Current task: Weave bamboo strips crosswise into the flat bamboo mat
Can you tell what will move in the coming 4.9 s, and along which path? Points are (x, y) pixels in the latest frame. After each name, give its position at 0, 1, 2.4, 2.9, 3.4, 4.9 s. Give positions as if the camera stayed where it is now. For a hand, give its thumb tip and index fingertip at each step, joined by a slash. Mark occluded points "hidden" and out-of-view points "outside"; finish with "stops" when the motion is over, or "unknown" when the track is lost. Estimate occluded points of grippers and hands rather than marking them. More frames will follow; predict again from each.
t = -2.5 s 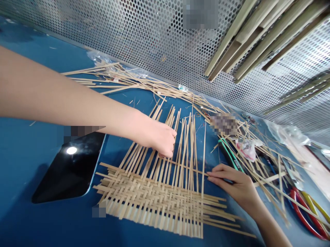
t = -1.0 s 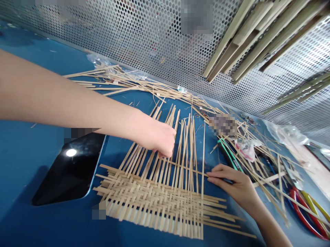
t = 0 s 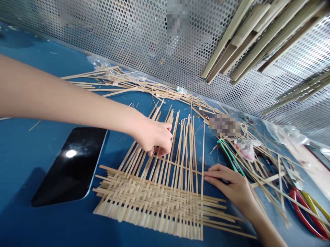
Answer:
left hand: (169, 151)/(171, 145) (147, 159)/(157, 158) (150, 159)/(148, 157) (150, 154)/(147, 158) (151, 153)/(143, 160) (150, 153)/(144, 159)

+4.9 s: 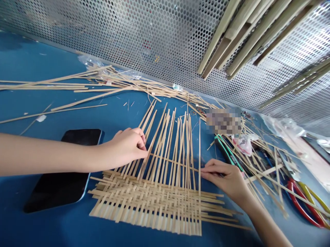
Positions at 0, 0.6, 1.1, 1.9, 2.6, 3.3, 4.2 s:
left hand: (147, 153)/(140, 159) (147, 152)/(145, 154) (150, 154)/(147, 154) (147, 152)/(142, 155) (144, 149)/(139, 153) (146, 149)/(138, 151) (138, 147)/(138, 156)
right hand: (201, 173)/(198, 173) (200, 173)/(198, 174) (201, 173)/(199, 173) (205, 172)/(203, 168) (205, 168)/(204, 167) (205, 169)/(203, 163) (202, 169)/(202, 164)

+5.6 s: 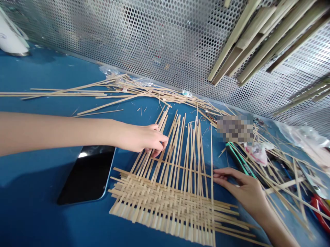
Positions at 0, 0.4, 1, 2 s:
left hand: (144, 144)/(151, 157) (146, 145)/(151, 158) (146, 146)/(152, 159) (152, 143)/(155, 157)

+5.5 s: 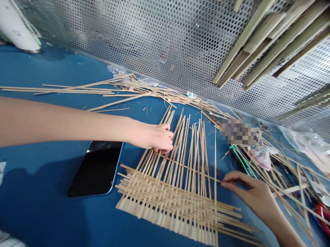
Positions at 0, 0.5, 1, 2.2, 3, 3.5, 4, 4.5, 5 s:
thin bamboo strip: (188, 167) (184, 165) (188, 168) (185, 166) (183, 165) stops
right hand: (221, 182)/(224, 182) (218, 177)/(231, 184) (224, 180)/(240, 186) (220, 177)/(238, 183) (217, 176)/(235, 180) stops

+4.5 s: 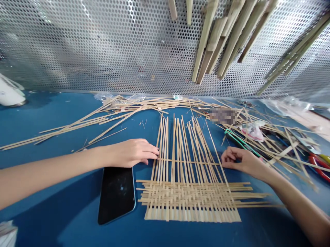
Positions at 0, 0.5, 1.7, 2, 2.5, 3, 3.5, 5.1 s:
left hand: (150, 160)/(157, 162) (148, 151)/(159, 159) (156, 150)/(156, 156) (157, 148)/(155, 154) (153, 145)/(155, 154) (156, 149)/(154, 156) (157, 152)/(155, 155) (152, 147)/(158, 154)
right hand: (220, 163)/(236, 160) (220, 163)/(236, 160) (223, 166)/(226, 166) (224, 166)/(225, 167) (218, 165)/(223, 161) (222, 168)/(226, 163) (226, 169)/(231, 164) (224, 168)/(224, 166)

